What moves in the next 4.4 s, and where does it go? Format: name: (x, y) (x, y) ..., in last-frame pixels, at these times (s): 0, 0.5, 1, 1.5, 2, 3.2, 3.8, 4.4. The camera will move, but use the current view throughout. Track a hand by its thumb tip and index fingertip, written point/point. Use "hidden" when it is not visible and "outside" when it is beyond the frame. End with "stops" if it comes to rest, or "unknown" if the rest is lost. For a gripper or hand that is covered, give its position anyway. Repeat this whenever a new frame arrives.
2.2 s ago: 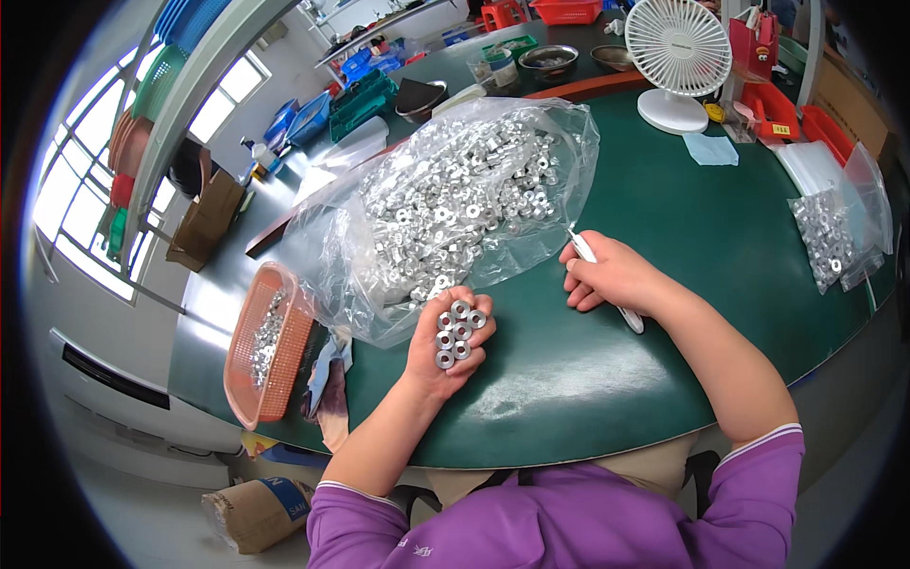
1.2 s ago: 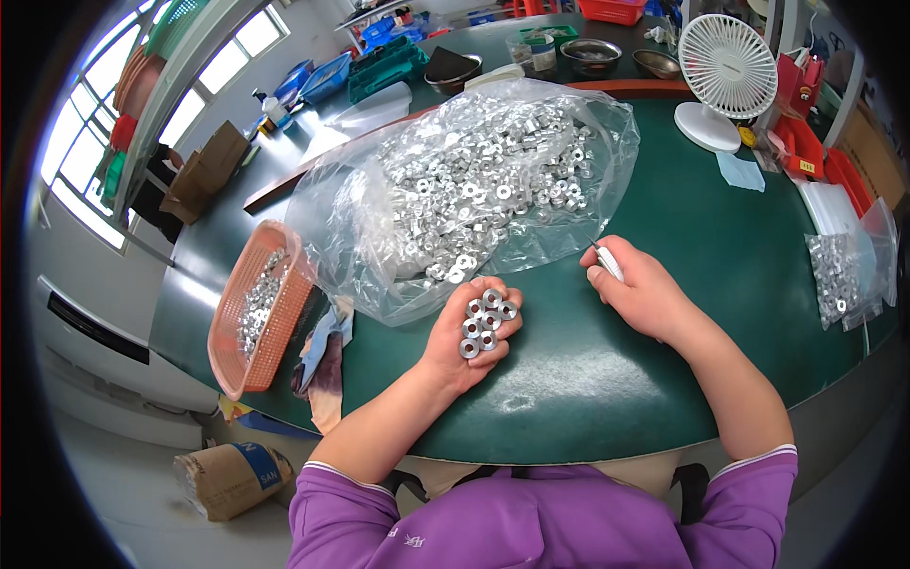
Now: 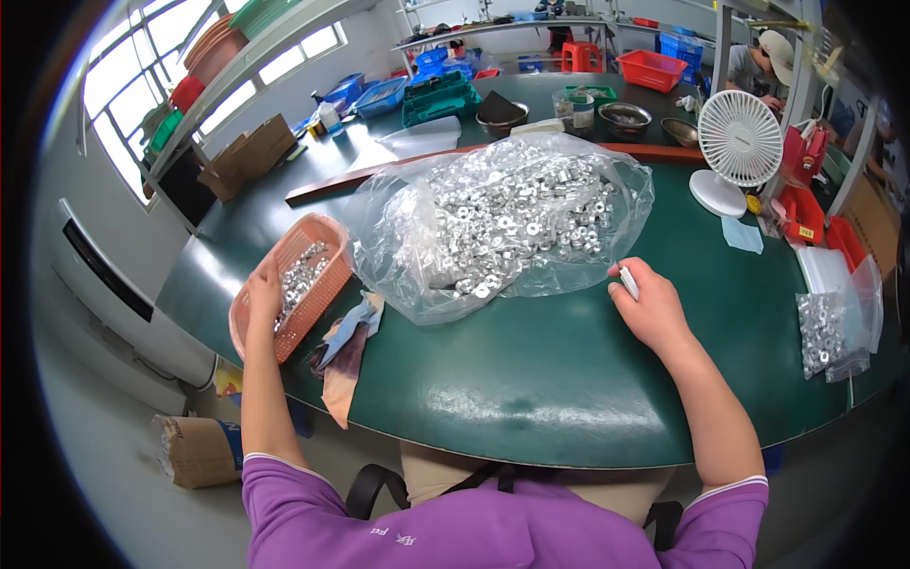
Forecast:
white utility knife: (637, 294) (628, 298) (631, 296) (627, 303) (620, 307) (648, 298) stops
batch of silver metal nuts: hidden hidden (501, 203) (526, 274) (535, 314) (541, 345) (546, 336) (536, 337)
left hand: (268, 257)/(266, 265) (496, 229)/(479, 213) (519, 204)/(510, 191) (547, 279)/(541, 267) (593, 432)/(608, 370) (547, 391)/(533, 313) (532, 382)/(526, 319) (507, 354)/(504, 283)
right hand: (613, 285)/(616, 272) (605, 290)/(606, 273) (607, 289)/(609, 272) (607, 293)/(609, 276) (604, 303)/(607, 280) (547, 381)/(538, 318) (554, 371)/(551, 307) (550, 388)/(533, 338)

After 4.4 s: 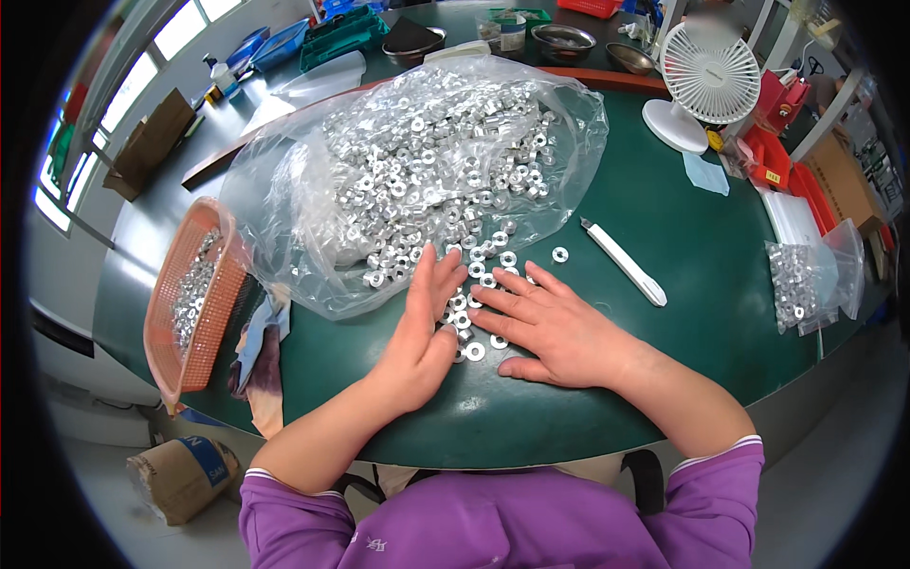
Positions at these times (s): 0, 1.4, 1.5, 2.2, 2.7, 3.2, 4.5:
white utility knife: (624, 262) (624, 262) (620, 256) (620, 253) (623, 251) (616, 247) (563, 304)
batch of silver metal nuts: (481, 309) (507, 311) stops
handful of silver metal nuts: hidden (450, 332) (450, 332) (449, 335) (457, 328) (416, 316) (455, 337)
left hand: (449, 335)/(433, 247) (427, 292)/(412, 232) (428, 290)/(418, 236) (490, 375)/(457, 289) (466, 341)/(467, 323) (409, 264)/(436, 278) (456, 292)/(469, 299)
right hand: (505, 366)/(478, 311) (612, 241)/(614, 214) (608, 246)/(612, 223) (595, 239)/(603, 227) (590, 238)/(600, 227) (593, 243)/(602, 231) (518, 324)/(503, 310)

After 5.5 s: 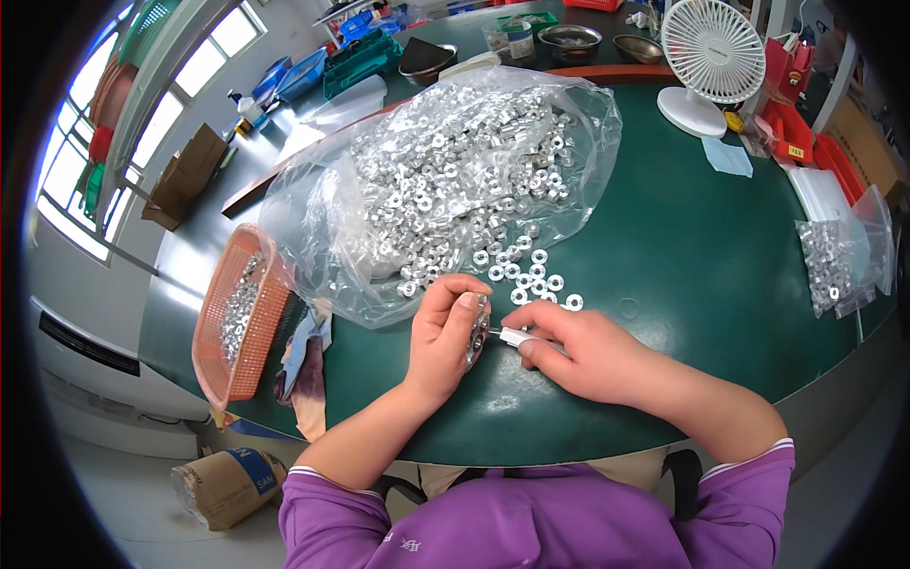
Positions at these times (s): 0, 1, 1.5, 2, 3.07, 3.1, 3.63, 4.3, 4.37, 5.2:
white utility knife: (547, 350) (611, 231) (609, 233) (599, 254) (585, 260) (584, 261) (587, 259) (583, 280) (588, 268) (589, 262)
batch of silver metal nuts: (539, 287) (539, 287) (539, 287) (539, 287) (539, 287) (539, 287) (539, 287) (545, 330) (565, 327) (565, 327)
handful of silver metal nuts: (478, 330) (455, 317) (296, 281) hidden hidden hidden hidden hidden hidden hidden
left hand: (469, 292)/(479, 290) (451, 274)/(474, 284) (266, 254)/(287, 250) (295, 277)/(288, 258) (454, 342)/(481, 309) (449, 338)/(470, 302) (432, 313)/(454, 276) (514, 348)/(495, 260) (524, 358)/(503, 260) (537, 383)/(511, 304)
right hand: (524, 347)/(513, 322) (609, 243)/(609, 217) (604, 242)/(598, 215) (577, 252)/(574, 235) (573, 262)/(566, 237) (572, 262)/(567, 237) (579, 260)/(570, 236) (559, 279)/(545, 251) (565, 271)/(551, 245) (573, 265)/(566, 247)

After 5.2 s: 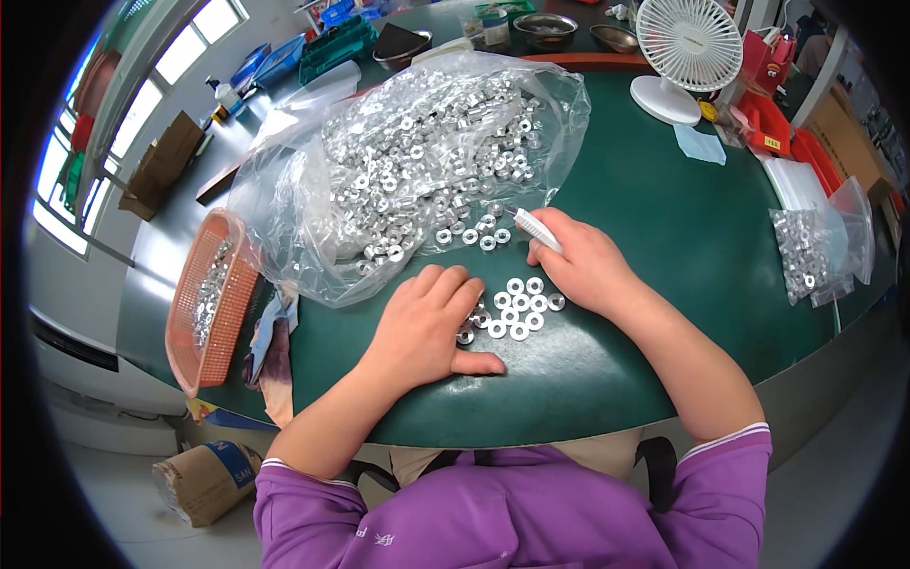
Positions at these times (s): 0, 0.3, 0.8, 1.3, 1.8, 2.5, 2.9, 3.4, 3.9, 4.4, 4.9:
white utility knife: (553, 243) (551, 244) (549, 246) (556, 249) (561, 249) (559, 245) (547, 241) (549, 243) (553, 237) (532, 277) (532, 288)
handful of silver metal nuts: (468, 320) (477, 313) (457, 318) (418, 301) (419, 297) (353, 265) (203, 290) hidden hidden hidden hidden
left hand: (501, 364)/(474, 285) (506, 339)/(491, 299) (481, 320)/(469, 311) (418, 254)/(428, 285) (411, 245)/(426, 283) (317, 216)/(344, 242) (187, 254)/(195, 272) (459, 295)/(482, 275) (459, 289)/(460, 268) (442, 280)/(451, 251) (454, 292)/(449, 266)
right hand: (536, 245)/(531, 228) (537, 246)/(529, 228) (534, 246)/(528, 229) (542, 250)/(533, 231) (541, 250)/(534, 231) (544, 250)/(533, 230) (532, 244)/(525, 226) (532, 244)/(526, 229) (532, 239)/(531, 216) (512, 290)/(493, 254) (507, 299)/(487, 272)

